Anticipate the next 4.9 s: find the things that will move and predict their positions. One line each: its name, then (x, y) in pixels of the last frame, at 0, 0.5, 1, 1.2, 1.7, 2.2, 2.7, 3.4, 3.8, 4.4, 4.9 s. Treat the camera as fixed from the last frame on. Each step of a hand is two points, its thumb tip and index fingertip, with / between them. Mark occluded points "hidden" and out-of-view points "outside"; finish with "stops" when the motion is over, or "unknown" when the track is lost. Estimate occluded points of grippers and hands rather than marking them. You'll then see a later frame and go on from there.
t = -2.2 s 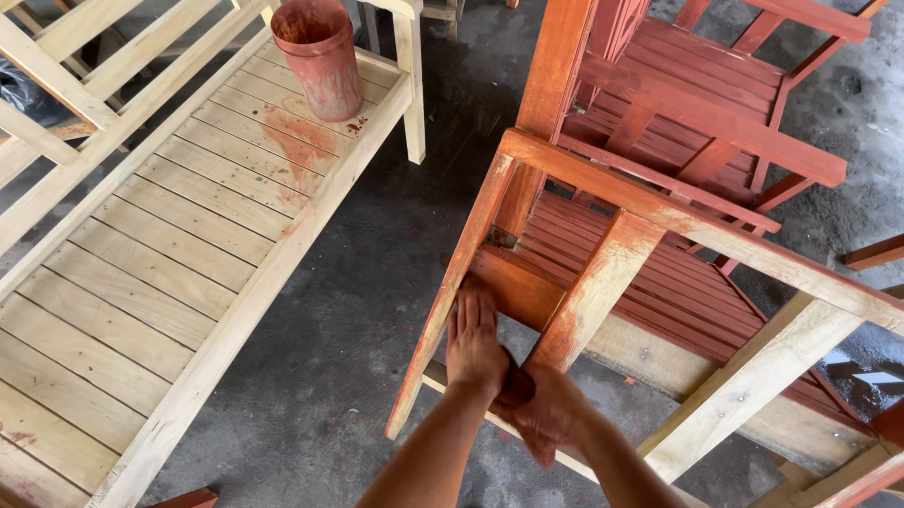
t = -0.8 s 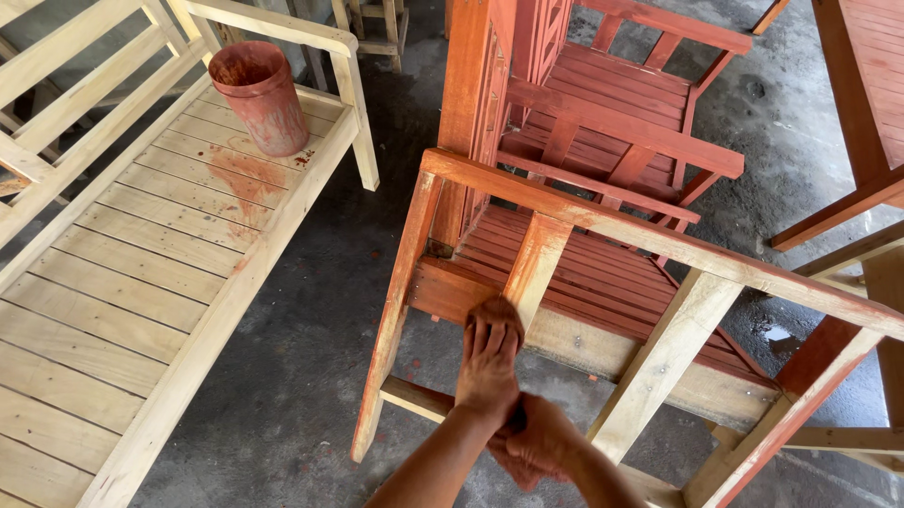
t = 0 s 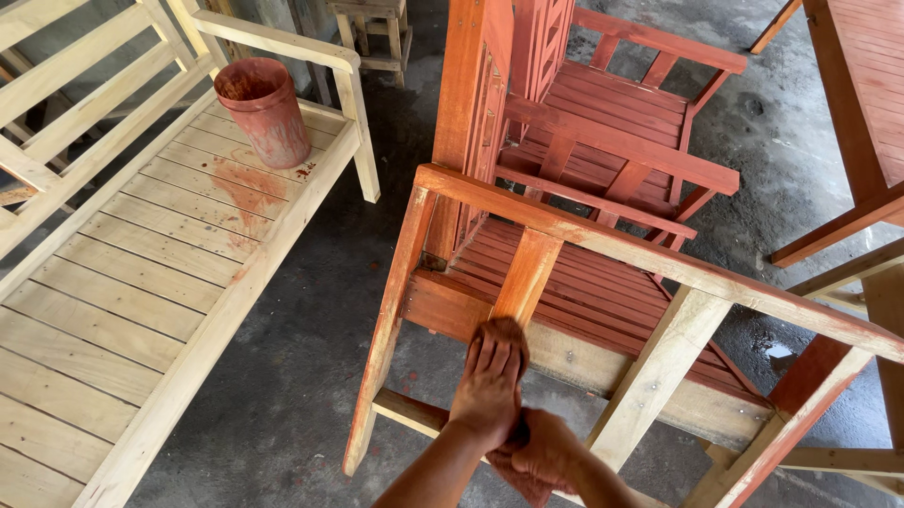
reddish-brown stained rag: (516, 416) (549, 363) (571, 404) (595, 364) (568, 393) (578, 354) (540, 424) (534, 441) (535, 454) (528, 353) (533, 447)
left hand: (522, 378)/(514, 337) (562, 310)/(552, 268) (552, 369)/(513, 327) (561, 321)/(511, 280) (521, 351)/(472, 335) (537, 312)/(480, 291) (491, 391)/(438, 400) (487, 415)/(433, 421) (494, 429)/(434, 427) (552, 319)/(496, 280) (488, 412)/(429, 423)
right hand: (517, 460)/(510, 427) (547, 397)/(538, 363) (576, 433)/(566, 403) (604, 391)/(584, 358) (580, 420)/(562, 390) (578, 386)/(568, 360) (558, 450)/(547, 424) (545, 472)/(543, 446) (555, 481)/(544, 455) (559, 405)/(552, 397) (544, 480)/(542, 450)

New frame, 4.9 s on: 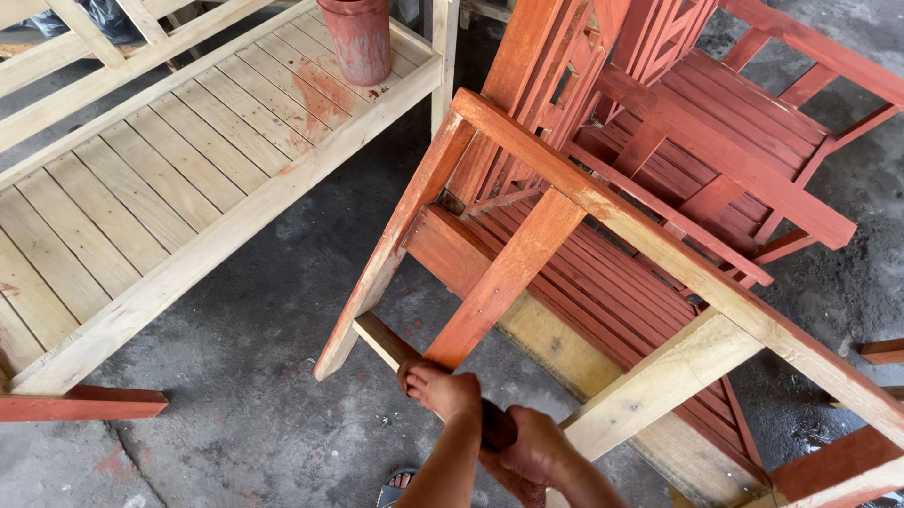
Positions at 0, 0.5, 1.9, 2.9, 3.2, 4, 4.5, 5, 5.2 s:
reddish-brown stained rag: (493, 423) (565, 379) (559, 274) (638, 346) (704, 393) outside outside (735, 500) (719, 456)
left hand: (464, 375)/(404, 362) (528, 307)/(461, 290) (549, 188)/(514, 121) (638, 263)/(600, 193) (703, 307)/(655, 240) (831, 446)/(806, 350) (844, 496)/outside (791, 458)/(833, 420) (743, 414)/(779, 374)
right hand: (490, 457)/(500, 430) (542, 403)/(543, 374) (529, 298)/(542, 277) (632, 384)/(616, 349) (709, 433)/(689, 393) outside/(783, 502) outside outside (665, 472)/(662, 468)

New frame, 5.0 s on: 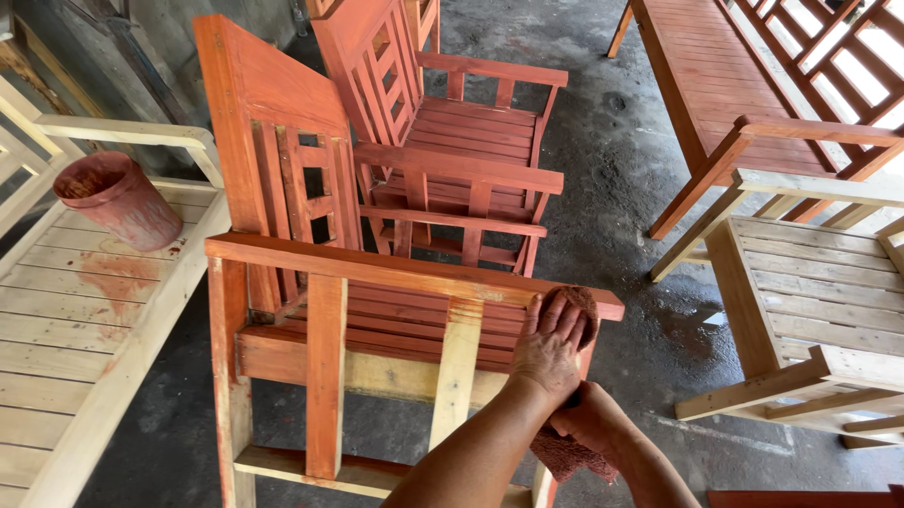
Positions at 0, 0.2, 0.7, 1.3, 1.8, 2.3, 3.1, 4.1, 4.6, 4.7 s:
reddish-brown stained rag: (565, 402) (539, 380) (460, 373) (473, 294) (575, 317) (472, 311) (626, 326) (517, 317) (520, 331) (519, 331)
left hand: (576, 352)/(586, 312) (536, 343)/(543, 303) (448, 318)/(452, 283) (440, 274)/(438, 273) (537, 318)/(545, 311) (436, 302)/(442, 288) (582, 317)/(589, 313) (478, 314)/(487, 302) (491, 328)/(499, 304) (493, 327)/(498, 304)
right hand: (561, 426)/(554, 424) (516, 415)/(516, 413) (454, 396)/(453, 390) (500, 312)/(509, 285) (596, 335)/(608, 323) (490, 336)/(490, 300) (648, 337)/(658, 320) (539, 339)/(548, 318) (530, 353)/(535, 333) (528, 352)/(534, 333)

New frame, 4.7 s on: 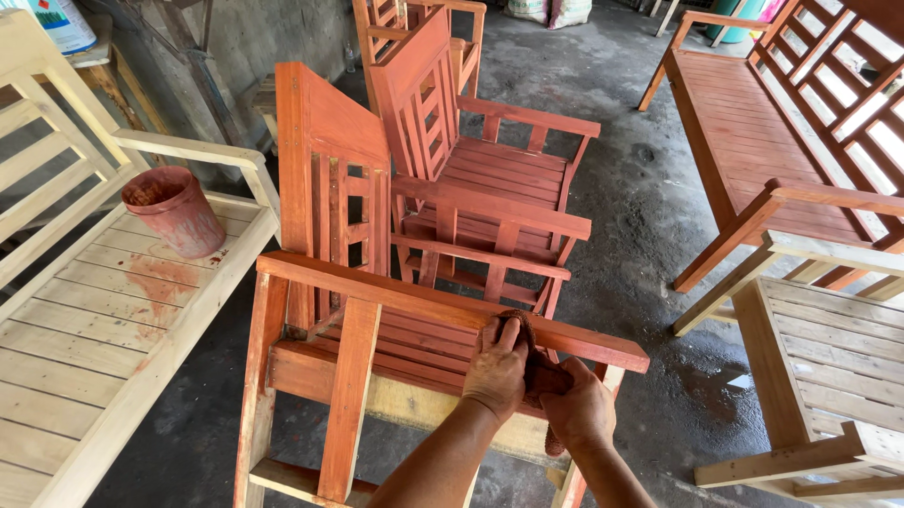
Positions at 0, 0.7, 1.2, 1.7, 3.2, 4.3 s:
reddish-brown stained rag: (541, 373) (538, 381) (538, 387) (526, 385) (628, 419) (527, 396)
left hand: (515, 366)/(522, 343) (511, 377)/(535, 349) (509, 375)/(514, 338) (494, 378)/(501, 335) (617, 384)/(617, 336) (523, 386)/(500, 339)
right hand: (548, 395)/(556, 376) (538, 402)/(544, 381) (543, 402)/(547, 385) (529, 399)/(533, 380) (625, 444)/(635, 430) (523, 429)/(536, 407)

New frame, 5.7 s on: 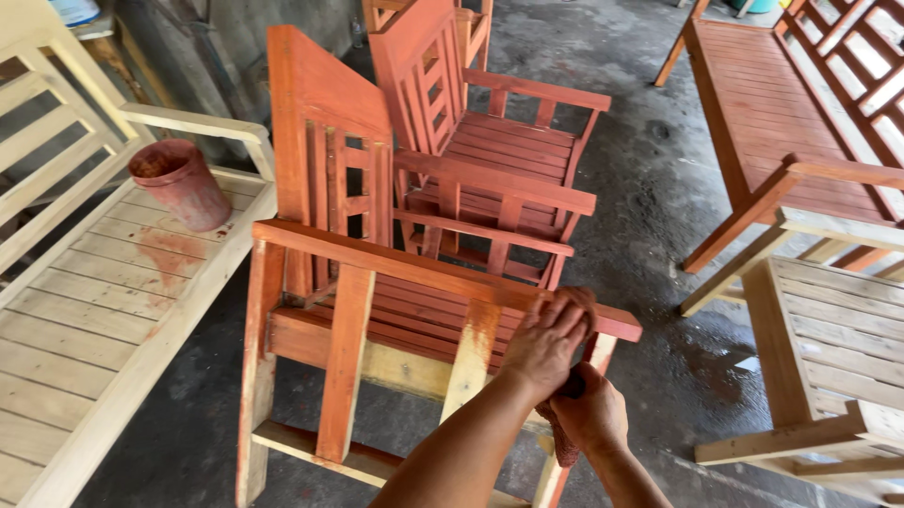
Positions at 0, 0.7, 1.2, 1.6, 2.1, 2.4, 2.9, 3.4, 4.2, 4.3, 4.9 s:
reddish-brown stained rag: (569, 381) (421, 374) (407, 370) (402, 373) (401, 376) (412, 377) (404, 366) (403, 363) (389, 385) (391, 382) (382, 388)
left hand: (563, 340)/(586, 308) (408, 326)/(407, 290) (403, 335)/(403, 296) (400, 335)/(401, 298) (397, 337)/(398, 296) (396, 338)/(413, 304) (410, 324)/(437, 320) (386, 318)/(428, 335) (397, 376)/(415, 362) (400, 373)/(419, 357) (392, 397)/(407, 391)
right hand: (552, 391)/(564, 385) (419, 389)/(426, 372) (399, 380)/(410, 372) (396, 379)/(406, 374) (390, 383)/(401, 379) (414, 397)/(423, 379) (426, 366)/(443, 294) (418, 336)/(412, 328) (380, 320)/(397, 314) (380, 320)/(402, 313) (391, 336)/(409, 325)

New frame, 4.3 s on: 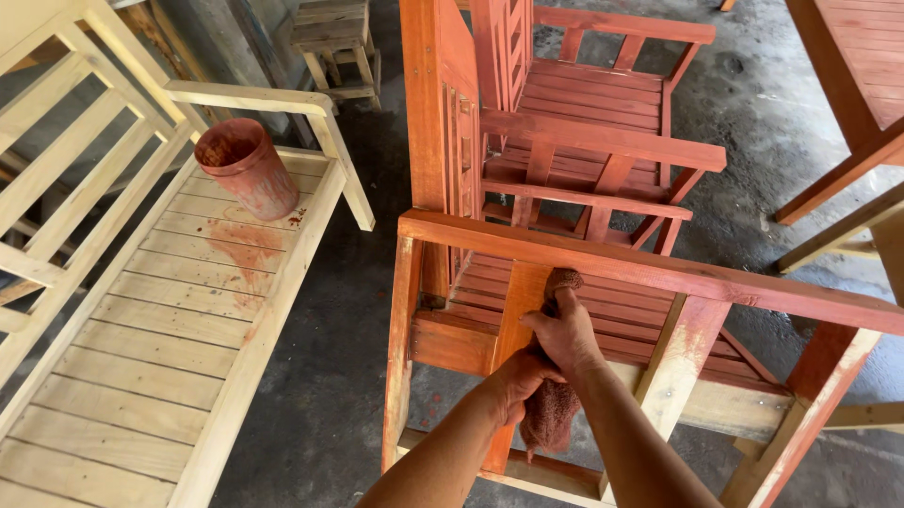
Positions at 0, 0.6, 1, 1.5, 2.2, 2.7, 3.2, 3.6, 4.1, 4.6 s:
reddish-brown stained rag: (551, 384) (536, 390) (522, 398) (517, 425) (514, 434) (523, 417) (519, 429) (523, 424) (524, 442) (520, 448)
left hand: (567, 376)/(575, 353) (556, 402)/(561, 391) (538, 412)/(546, 396) (527, 427)/(539, 417) (533, 450)/(506, 417) (513, 467)/(514, 421) (504, 495)/(498, 447) (500, 464)/(497, 430) (502, 483)/(503, 465) (493, 499)/(498, 464)
right hand: (526, 315)/(546, 304) (537, 331)/(552, 317) (538, 330)/(551, 311) (540, 368)/(550, 353) (528, 400)/(544, 375) (533, 390)/(547, 382) (530, 412)/(543, 396) (541, 398)/(548, 378) (528, 417)/(537, 405) (517, 434)/(527, 416)

